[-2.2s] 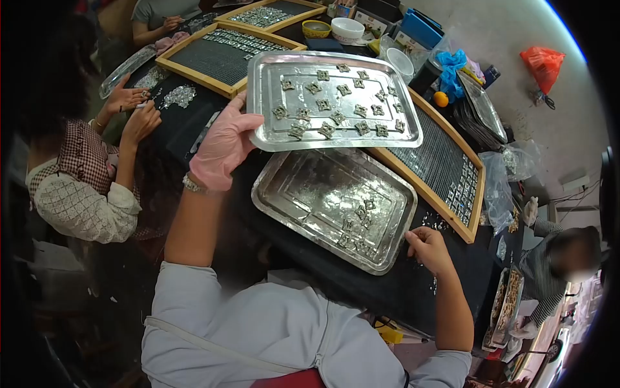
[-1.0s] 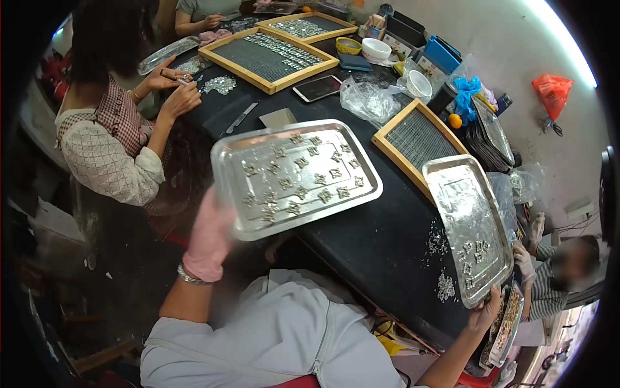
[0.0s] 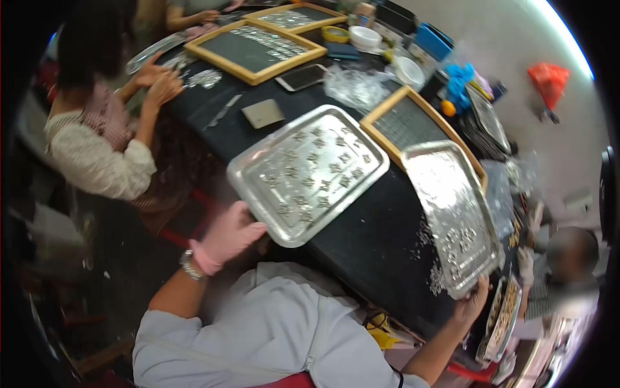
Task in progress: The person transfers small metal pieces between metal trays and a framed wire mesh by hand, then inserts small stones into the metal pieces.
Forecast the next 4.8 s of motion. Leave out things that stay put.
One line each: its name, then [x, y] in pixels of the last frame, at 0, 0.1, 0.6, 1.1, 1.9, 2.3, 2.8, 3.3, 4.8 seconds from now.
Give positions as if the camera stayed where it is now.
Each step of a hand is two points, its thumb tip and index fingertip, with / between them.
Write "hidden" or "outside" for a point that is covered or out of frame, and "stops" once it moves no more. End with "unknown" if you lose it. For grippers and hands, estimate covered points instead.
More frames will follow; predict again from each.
worn metal tray with square pieces: [452, 215] [449, 214] [436, 220] [445, 223] [427, 209] [405, 209] [401, 209] [398, 209] [393, 202]
small square metal piece: hidden hidden [448, 231] [448, 231] [448, 231] [448, 231] [448, 231] [429, 229] [429, 220]
small thin metal tweezers: hidden hidden [478, 286] [478, 284] hidden hidden [450, 217] [448, 215] [441, 206]
left hand: [263, 223]/[259, 208] [250, 216]/[242, 222] [429, 217]/[450, 209] [441, 223]/[458, 215] [402, 151]/[401, 162] [372, 174]/[375, 177] [372, 169]/[378, 176] [367, 169]/[368, 174] [369, 157]/[373, 165]
right hand: [482, 276]/[481, 269] [480, 274]/[479, 267] [470, 272]/[467, 267] [471, 271]/[468, 264] [480, 257]/[477, 255] [476, 232]/[479, 228] [446, 219]/[446, 214] [443, 218]/[443, 212] [441, 217]/[441, 198]

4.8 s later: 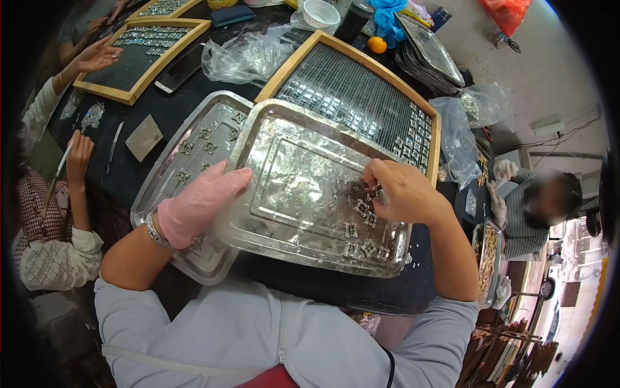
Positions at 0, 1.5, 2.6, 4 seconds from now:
worn metal tray with square pieces: [316, 190] [307, 162] [309, 164] [301, 170]
small square metal piece: [372, 191] [405, 127] [405, 128] [402, 132]
left hand: [250, 170]/[265, 169] [225, 150]/[236, 148] [220, 151]/[232, 146] [206, 157]/[216, 149]
right hand: [379, 201]/[373, 180] [405, 132]/[407, 118] [404, 132]/[405, 121] [405, 134]/[405, 123]

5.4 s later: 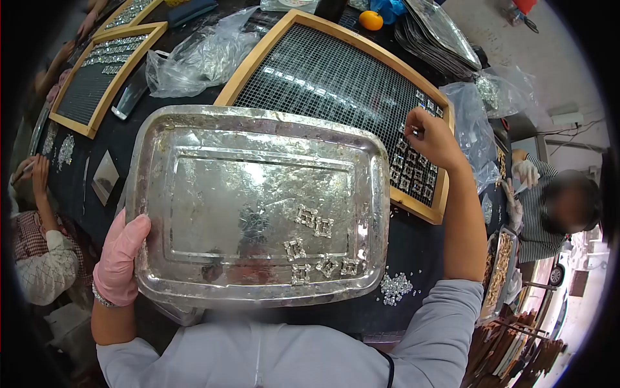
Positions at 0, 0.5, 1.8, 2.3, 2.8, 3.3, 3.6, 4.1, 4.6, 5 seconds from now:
worn metal tray with square pieces: [262, 206] [260, 206] [250, 204] [238, 215] [227, 241] [223, 254] [226, 252] [235, 237] [244, 203] [251, 197]
small square metal piece: [324, 227] [324, 227] [324, 227] [324, 227] [324, 227] [327, 243] [326, 235] [382, 192] [413, 111] [412, 113]
small thin metal tweezers: hidden hidden hidden [373, 218] [335, 243] [326, 251] [322, 242] [382, 189] [414, 103] [413, 107]
left hand: [142, 218]/[160, 195] [142, 221]/[162, 196] [143, 217]/[164, 196] [141, 236]/[162, 209] [141, 262]/[159, 228] [144, 274]/[160, 237] [149, 269]/[168, 234] [151, 257]/[172, 228] [140, 227]/[160, 200] [143, 219]/[162, 195]
right hand: [407, 135]/[409, 123] [409, 135]/[411, 124] [414, 120]/[419, 120] [352, 227]/[360, 212] [332, 255]/[331, 240] [329, 260]/[320, 245] [331, 251]/[321, 233] [374, 209]/[377, 175] [414, 118]/[414, 92] [413, 121]/[412, 98]

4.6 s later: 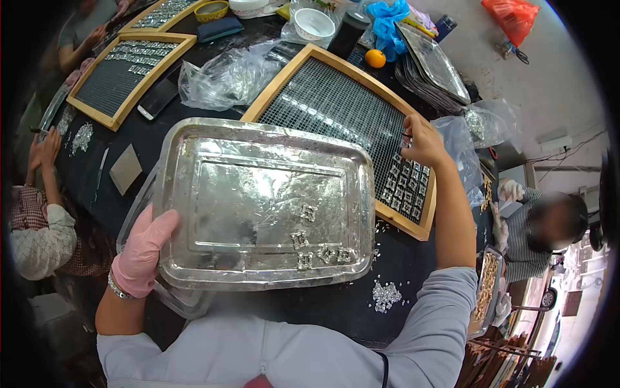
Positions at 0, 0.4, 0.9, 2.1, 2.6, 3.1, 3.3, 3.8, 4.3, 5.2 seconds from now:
worn metal tray with square pieces: [267, 204] [271, 200] [263, 201] [252, 243] [256, 240] [260, 224] [264, 218] [268, 199] [258, 201] [244, 215]
small square metal piece: [406, 142] [405, 144] [412, 131] hidden hidden hidden hidden hidden hidden hidden
small square metal piece: [308, 211] [308, 211] [308, 211] [319, 243] [321, 247] [339, 226] [402, 153] [407, 134] [413, 128] hidden
small thin metal tweezers: [407, 135] [406, 138] hidden [324, 259] [318, 259] hidden hidden hidden hidden [302, 246]
left hand: [173, 212]/[191, 194] [177, 206]/[193, 190] [176, 209]/[193, 191] [169, 233]/[191, 215] [175, 230]/[197, 213] [184, 221]/[203, 207] [181, 220]/[200, 205] [180, 201]/[196, 188] [178, 201]/[195, 188] [173, 214]/[193, 199]
right hand: [406, 148]/[407, 125] [405, 151]/[405, 130] [410, 138]/[414, 127] [328, 260]/[300, 246] [323, 262]/[303, 245] [343, 235]/[328, 212] [403, 160]/[404, 128] [406, 140]/[407, 119] [410, 132]/[414, 119] [309, 250]/[291, 234]

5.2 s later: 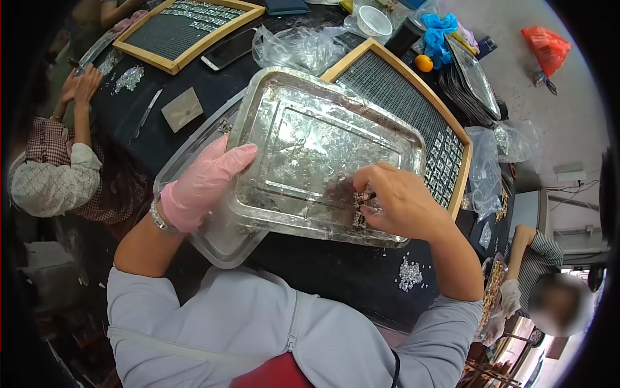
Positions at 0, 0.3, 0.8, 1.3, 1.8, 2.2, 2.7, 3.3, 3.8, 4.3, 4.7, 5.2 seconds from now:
worn metal tray with square pieces: [327, 158] [329, 159] [330, 152] [313, 143] [314, 142] [315, 143] [314, 142] [312, 140] [316, 141] [315, 141] [318, 146] [315, 141]
small square metal piece: [360, 199] [360, 198] [415, 160] [418, 168] [417, 170] [417, 172] [419, 172] [417, 172] hidden hidden hidden hidden
small square metal piece: [367, 190] [367, 190] [367, 190] [367, 190] [367, 190] [367, 190] [367, 190] [367, 190] [367, 190] [376, 191] [376, 189] [426, 157]
small thin metal tweezers: [366, 199] [364, 197] [399, 175] [420, 162] [433, 153] hidden hidden hidden [386, 191] [381, 184] [376, 181] [428, 151]
left hand: [259, 143]/[276, 137] [263, 144]/[279, 140] [256, 139]/[271, 131] [223, 132]/[237, 125] [223, 132]/[237, 127] [223, 133]/[239, 127] [224, 133]/[239, 128] [224, 133]/[239, 128] [231, 136]/[247, 126] [234, 144]/[252, 128] [241, 144]/[257, 132] [230, 138]/[243, 130]
right hand: [369, 206]/[361, 185] [369, 204]/[359, 183] [418, 166]/[422, 141] [420, 173]/[421, 151] [425, 166]/[429, 151] [421, 172]/[426, 154] [420, 172]/[425, 153] [425, 166]/[433, 150] [379, 203]/[386, 180] [380, 197]/[383, 174] [382, 191]/[381, 171] [425, 163]/[428, 143]

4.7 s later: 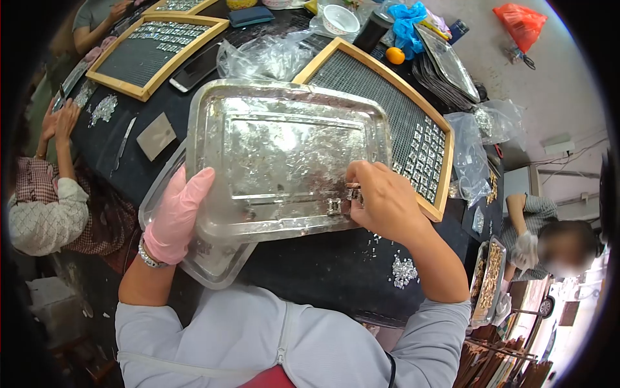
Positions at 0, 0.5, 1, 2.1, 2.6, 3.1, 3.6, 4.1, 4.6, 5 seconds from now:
worn metal tray with square pieces: [289, 159] [286, 154] [284, 152] [288, 158] [289, 163] [290, 159] [297, 154] [293, 149] stops
small square metal piece: [354, 194] [406, 152] [405, 153] hidden hidden hidden hidden hidden hidden hidden
small square metal piece: [363, 197] [363, 197] [363, 197] [363, 197] [365, 224] [363, 208] [406, 150] [409, 143] hidden hidden
small thin metal tweezers: [354, 185] [407, 145] [416, 141] [382, 202] [373, 220] [362, 201] [410, 143] [413, 141] [407, 151] [349, 193]
left hand: [211, 169]/[227, 153] [200, 163]/[213, 152] [201, 162]/[214, 152] [200, 150]/[218, 148] [203, 138]/[213, 142] [210, 147]/[226, 147] [215, 149]/[230, 145] [211, 146]/[224, 141] [211, 143]/[227, 135] [207, 149]/[223, 139]
right hand: [361, 195]/[357, 175] [405, 158]/[406, 137] [405, 152]/[409, 140] [384, 208]/[368, 193] [378, 225]/[362, 214] [368, 210]/[360, 194] [404, 155]/[409, 130] [411, 150]/[413, 129] [393, 159]/[399, 143] [348, 211]/[341, 186]

